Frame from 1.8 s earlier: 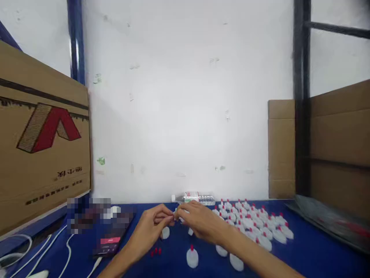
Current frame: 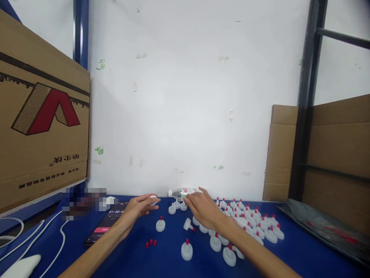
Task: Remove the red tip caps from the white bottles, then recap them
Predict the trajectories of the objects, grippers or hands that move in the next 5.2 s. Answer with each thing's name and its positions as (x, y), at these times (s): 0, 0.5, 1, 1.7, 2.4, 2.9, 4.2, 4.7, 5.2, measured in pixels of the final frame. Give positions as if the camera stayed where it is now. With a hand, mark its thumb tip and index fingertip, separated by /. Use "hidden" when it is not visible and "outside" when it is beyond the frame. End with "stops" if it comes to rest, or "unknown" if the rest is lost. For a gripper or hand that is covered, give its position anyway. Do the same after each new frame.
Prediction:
white bottle with nozzle: (153, 200) (155, 204) (155, 209) (153, 222) stops
white bottle with nozzle: (183, 206) (183, 206) hidden hidden (184, 202) (173, 208) (171, 213) (169, 215) hidden
red tip cap: (155, 242) (155, 242) (155, 242) (155, 242) (161, 221) (166, 207) hidden hidden hidden
left hand: (159, 196)/(159, 196) (163, 204)/(162, 201) (163, 213)/(162, 206) (160, 210)/(157, 216) (156, 244)/(157, 242) (169, 202)/(167, 208) (166, 212)/(177, 206) (171, 214)/(178, 215) (165, 204)/(152, 212)
right hand: (185, 198)/(189, 209) (185, 201)/(188, 211) (181, 207)/(179, 197) (180, 212)/(183, 220) (184, 206)/(178, 199) (175, 214)/(167, 202) (172, 219)/(174, 210) (171, 223)/(165, 221) (184, 204)/(186, 215)

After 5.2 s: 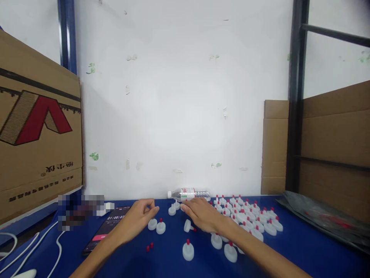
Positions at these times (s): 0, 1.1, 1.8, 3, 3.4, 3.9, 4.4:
white bottle with nozzle: (176, 205) (178, 206) (190, 222) (188, 229) (184, 245) (180, 237) (163, 235)
red tip cap: (148, 248) hidden hidden (183, 227) hidden hidden hidden
left hand: (163, 206)/(151, 215) (160, 247)/(158, 246) (175, 221)/(171, 227) (184, 228)/(181, 232) (185, 243)/(193, 225) (183, 247)/(189, 228) (150, 201)/(150, 205)
right hand: (183, 204)/(186, 214) (179, 206)/(176, 203) (182, 225)/(184, 217) (185, 242)/(187, 241) (187, 249)/(179, 250) (188, 247)/(184, 258) (185, 246)/(181, 241)

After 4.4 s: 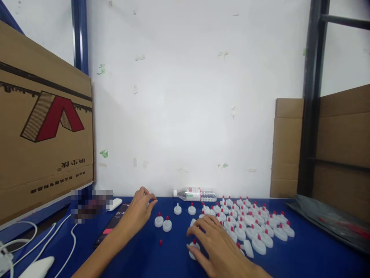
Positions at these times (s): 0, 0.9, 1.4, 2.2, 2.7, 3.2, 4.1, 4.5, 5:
white bottle with nozzle: (171, 233) (150, 229) hidden hidden (149, 227) stops
white bottle with nozzle: (177, 209) (177, 209) (177, 209) (187, 213) (195, 229) (197, 229) (194, 250) (193, 244) (179, 224)
red tip cap: (161, 242) (161, 242) hidden hidden (186, 228) (187, 228) hidden hidden hidden
left hand: (157, 199)/(157, 203) (158, 207)/(156, 216) (169, 232)/(166, 240) (174, 217)/(171, 227) (185, 230)/(184, 235) (185, 229)/(187, 235) (199, 262)/(206, 264) (203, 260)/(205, 262) (187, 230)/(185, 223)
right hand: (192, 246)/(188, 240) (193, 245)/(189, 247) (194, 236)/(192, 242) (182, 219)/(180, 213) (202, 242)/(189, 240) (209, 239)/(191, 240) (200, 259)/(187, 252) (201, 254)/(192, 233) (216, 214)/(204, 200)

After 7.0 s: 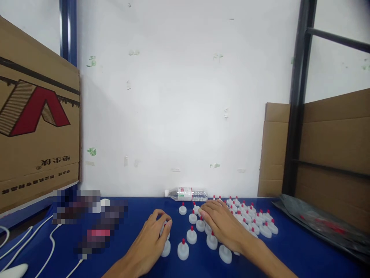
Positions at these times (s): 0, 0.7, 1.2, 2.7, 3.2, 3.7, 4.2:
white bottle with nozzle: (235, 246) (235, 246) (235, 246) (232, 233) (234, 248) stops
left hand: (170, 220)/(174, 224) (168, 217)/(175, 221) (176, 228)/(175, 214) (172, 224)/(171, 210) (167, 225)/(168, 209) (170, 222)/(169, 209) (171, 225)/(170, 210)
right hand: (203, 211)/(199, 217) (204, 205)/(202, 215) (214, 197)/(215, 201) (231, 233)/(230, 229) (231, 246)/(229, 234) (209, 192)/(216, 207) (213, 194)/(211, 203)

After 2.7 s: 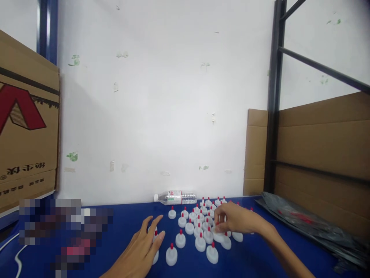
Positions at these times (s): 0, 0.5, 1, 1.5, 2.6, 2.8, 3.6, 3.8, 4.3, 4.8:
white bottle with nozzle: (219, 235) (221, 250) (220, 249) (220, 249) (220, 249) (220, 249) (220, 249) (220, 249) (220, 249) hidden
left hand: (161, 231)/(160, 216) (156, 232)/(157, 215) (159, 229)/(158, 215) (160, 232)/(159, 217) (179, 222)/(174, 207) (179, 222)/(175, 208) (180, 223)/(175, 207) (180, 223)/(175, 207) (182, 220)/(176, 203) (174, 211)/(170, 202)
right hand: (219, 234)/(217, 231) (218, 248)/(217, 236) (198, 195)/(205, 210) (202, 197)/(201, 206) (218, 201)/(223, 207) (222, 212)/(223, 210) (222, 217)/(219, 217) (218, 204)/(220, 205) (229, 191)/(223, 198) (220, 191)/(212, 201)

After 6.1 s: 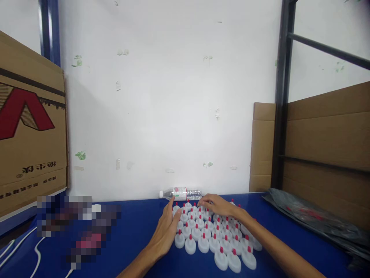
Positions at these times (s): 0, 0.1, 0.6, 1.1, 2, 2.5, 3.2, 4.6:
left hand: (178, 208)/(173, 198) (178, 208)/(174, 198) (181, 210)/(177, 200) (181, 212)/(178, 204) stops
right hand: (199, 204)/(198, 208) (197, 203)/(195, 207) (229, 185)/(217, 196) (209, 197)/(206, 195) (218, 214)/(214, 207) (221, 212)/(219, 204) (216, 204)/(217, 203) (215, 191)/(211, 200)

